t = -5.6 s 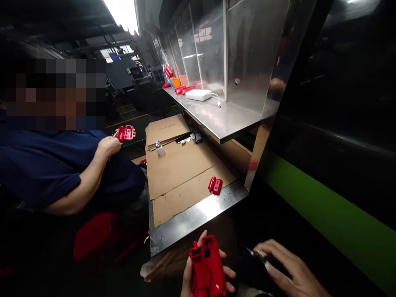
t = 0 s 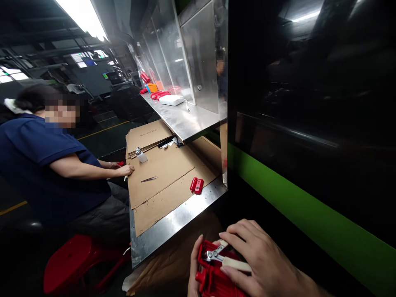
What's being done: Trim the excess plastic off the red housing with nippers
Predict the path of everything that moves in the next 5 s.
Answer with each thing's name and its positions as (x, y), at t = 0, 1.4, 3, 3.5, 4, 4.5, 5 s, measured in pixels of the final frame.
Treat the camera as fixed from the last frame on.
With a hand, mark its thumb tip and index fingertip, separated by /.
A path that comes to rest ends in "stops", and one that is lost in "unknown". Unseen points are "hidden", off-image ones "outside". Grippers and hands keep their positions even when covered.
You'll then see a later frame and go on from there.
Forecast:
red plastic housing: hidden (215, 278) hidden (204, 291) (214, 291) outside outside
white-handled nippers: (224, 257) (219, 260) (229, 252) (260, 243) (266, 277) outside outside
right hand: (225, 270)/(219, 240) (220, 273)/(215, 249) (230, 260)/(227, 254) (268, 249)/(262, 243) outside/(254, 250) outside unknown

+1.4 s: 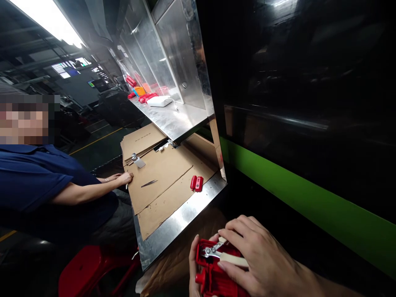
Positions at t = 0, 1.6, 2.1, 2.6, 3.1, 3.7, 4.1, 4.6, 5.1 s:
red plastic housing: (218, 271) hidden (209, 283) (217, 280) outside outside outside (191, 276) (206, 269)
white-handled nippers: (221, 252) (230, 244) (260, 231) (263, 263) outside outside outside outside outside
right hand: (222, 265)/(217, 243) (231, 251)/(227, 246) (268, 235)/(262, 230) (272, 287)/(251, 239) outside outside outside outside/(215, 280) outside

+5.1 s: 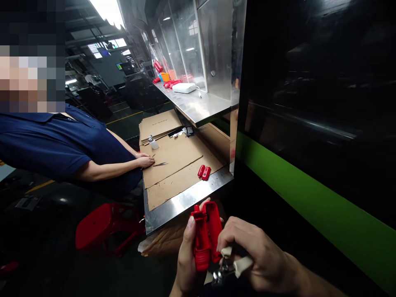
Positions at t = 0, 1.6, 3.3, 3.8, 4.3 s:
red plastic housing: (206, 234) (175, 173) (139, 177) stops
red plastic housing: (204, 172) (204, 172) (118, 291) outside outside
white-handled nippers: (228, 266) hidden outside outside outside
left hand: (192, 216)/(206, 203) (178, 176)/(175, 170) (72, 295)/(125, 243) outside/(116, 251) outside/(127, 243)

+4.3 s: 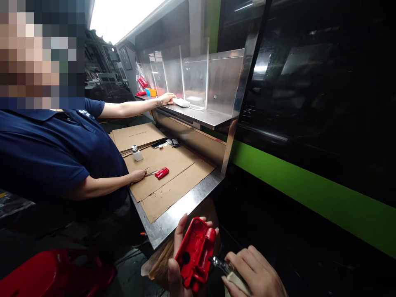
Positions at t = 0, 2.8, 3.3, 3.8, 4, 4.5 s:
red plastic housing: (196, 253) hidden hidden (217, 270) (221, 274) (215, 287)
white-handled nippers: (228, 271) (245, 257) (262, 278) (270, 247) (239, 276) (222, 280)
right hand: (229, 275)/(227, 260) (234, 262)/(235, 253) (249, 289)/(254, 286) (263, 257)/(261, 237) (237, 285)/(233, 257) (222, 292)/(219, 262)

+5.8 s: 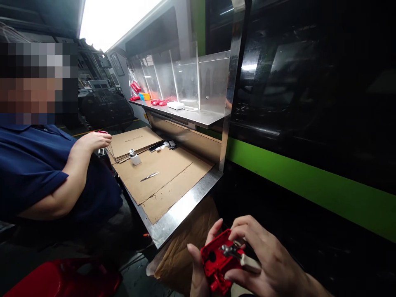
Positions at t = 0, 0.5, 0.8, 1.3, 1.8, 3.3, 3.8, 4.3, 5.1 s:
red plastic housing: (221, 261) (228, 252) (227, 250) (223, 264) (222, 270) (225, 266) (236, 268) (233, 262) (225, 263)
white-handled nippers: (239, 254) (237, 270) (237, 273) (278, 221) hidden (272, 250) (269, 261) (264, 261) (273, 254)
left hand: (188, 242)/(221, 223) (218, 269)/(228, 225) (227, 268)/(226, 222) (177, 253)/(220, 220) (186, 237)/(223, 222) (177, 267)/(224, 227) (202, 243)/(240, 234) (197, 240)/(235, 228) (188, 235)/(224, 219)
right hand: (226, 278)/(228, 248) (225, 275)/(226, 270) (228, 275)/(226, 269) (275, 225)/(274, 218) unknown

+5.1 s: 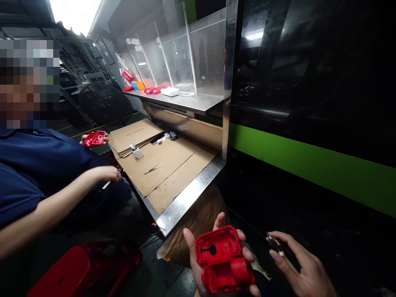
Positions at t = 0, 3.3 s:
right hand: (272, 250)/(269, 236) (271, 255)/(260, 219)

